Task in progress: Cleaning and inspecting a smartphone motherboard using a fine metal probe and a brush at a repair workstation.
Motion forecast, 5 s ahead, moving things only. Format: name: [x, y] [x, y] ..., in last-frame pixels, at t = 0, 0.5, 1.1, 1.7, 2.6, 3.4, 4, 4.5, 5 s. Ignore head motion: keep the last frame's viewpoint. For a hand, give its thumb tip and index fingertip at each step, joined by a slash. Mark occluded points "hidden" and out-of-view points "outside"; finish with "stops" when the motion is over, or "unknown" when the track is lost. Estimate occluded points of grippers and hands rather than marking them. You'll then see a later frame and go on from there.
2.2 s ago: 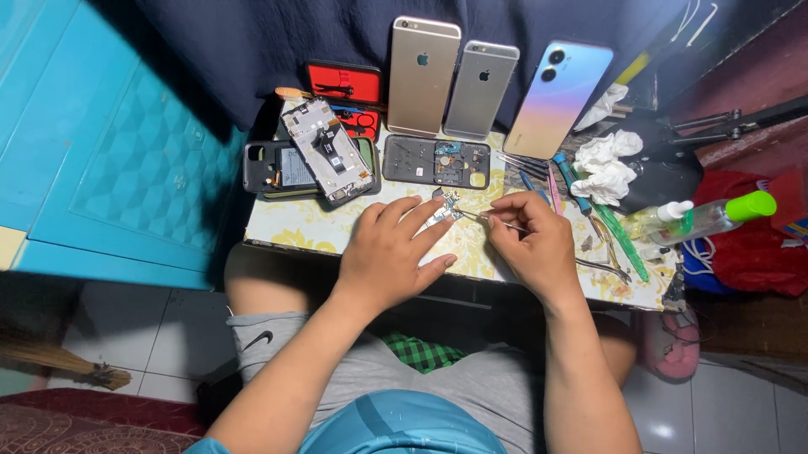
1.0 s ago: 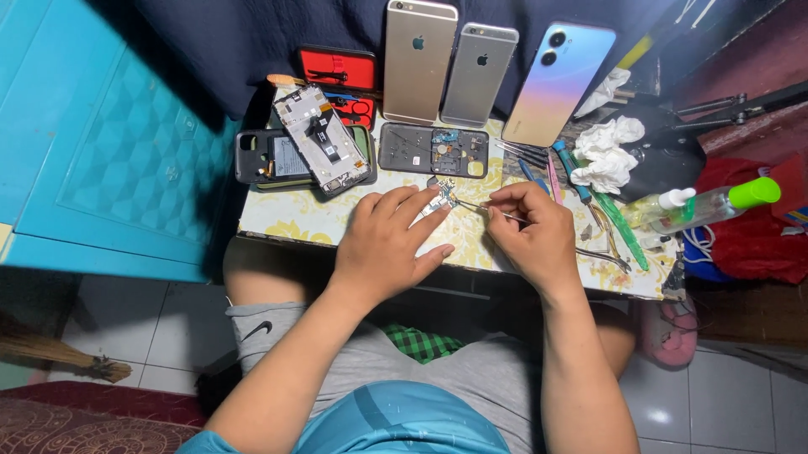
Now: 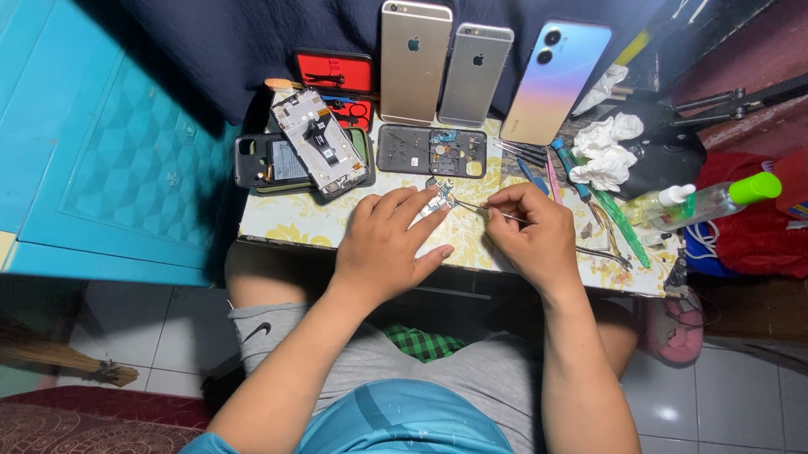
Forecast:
thin metal probe: [490, 212] [489, 213] [494, 213] [510, 220] [491, 208] [489, 205] [487, 205] [487, 208] [485, 212]
left hand: [451, 248]/[445, 210] [452, 248]/[446, 210] [453, 246]/[449, 199] [473, 214]/[444, 214] [450, 232]/[443, 210] stops
right hand: [496, 211]/[493, 201] [496, 212]/[493, 203] [498, 213]/[496, 203] [501, 216]/[511, 205] [497, 210]/[489, 202] [493, 207]/[484, 198] [489, 205]/[482, 196] [488, 208]/[484, 199] [487, 213]/[483, 203]

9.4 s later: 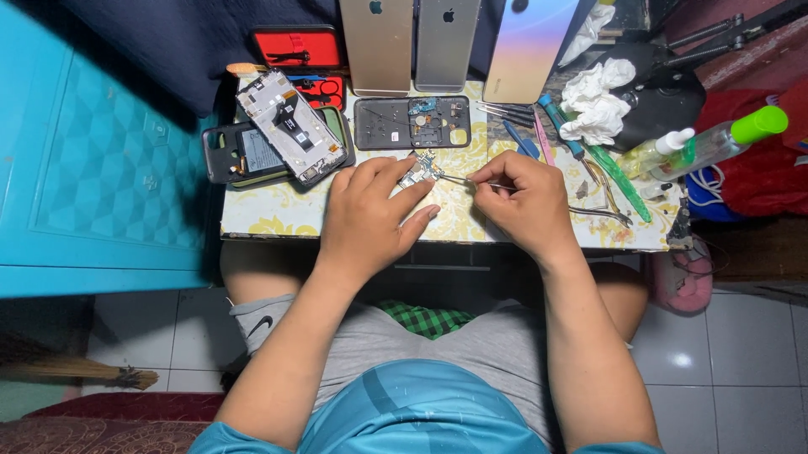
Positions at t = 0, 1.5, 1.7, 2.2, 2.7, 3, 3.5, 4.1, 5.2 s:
thin metal probe: [478, 183] [476, 186] [488, 178] [471, 248] [489, 254] [565, 166] hidden hidden hidden
left hand: [434, 205]/[428, 186] [431, 204]/[422, 190] [430, 204]/[419, 188] [436, 228]/[434, 224] [439, 252]/[442, 249] [409, 216]/[406, 217] [417, 223]/[388, 225] [422, 223]/[405, 208] [427, 231]/[410, 191]
right hand: [483, 187]/[476, 181] [480, 188]/[474, 182] [502, 180]/[495, 176] [481, 250]/[488, 240] [503, 251]/[510, 245] [586, 171]/[572, 170] [596, 151]/[590, 144] [592, 158]/[590, 147] [562, 167]/[567, 147]

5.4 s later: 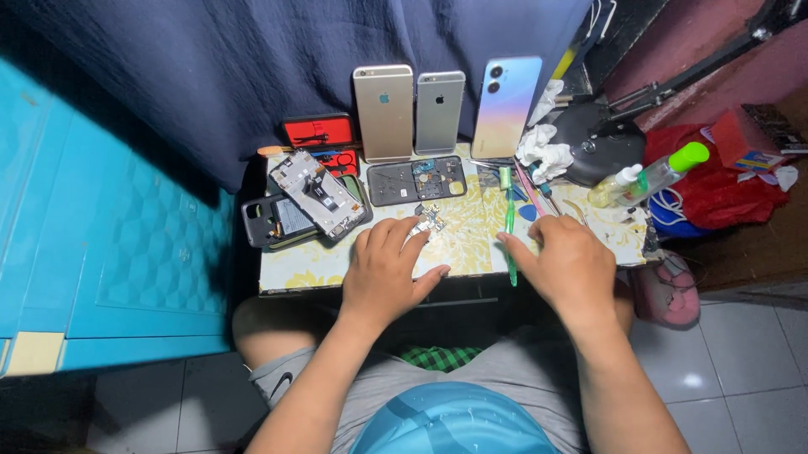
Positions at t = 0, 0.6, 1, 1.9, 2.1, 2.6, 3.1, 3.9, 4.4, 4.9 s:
green toothbrush: [510, 227] [459, 251] [469, 243] [473, 234] [467, 233] [467, 233] [476, 244] [461, 232] [546, 214] [544, 202]
left hand: [445, 265]/[425, 233] [453, 288]/[426, 231] stops
right hand: [511, 238]/[535, 235] [479, 283]/[474, 255] [484, 272]/[480, 246] [487, 258]/[485, 238] [485, 256]/[483, 239] [483, 258]/[482, 240] [492, 272]/[491, 249] [481, 255]/[481, 238] [566, 250]/[563, 226] [564, 216]/[563, 197]

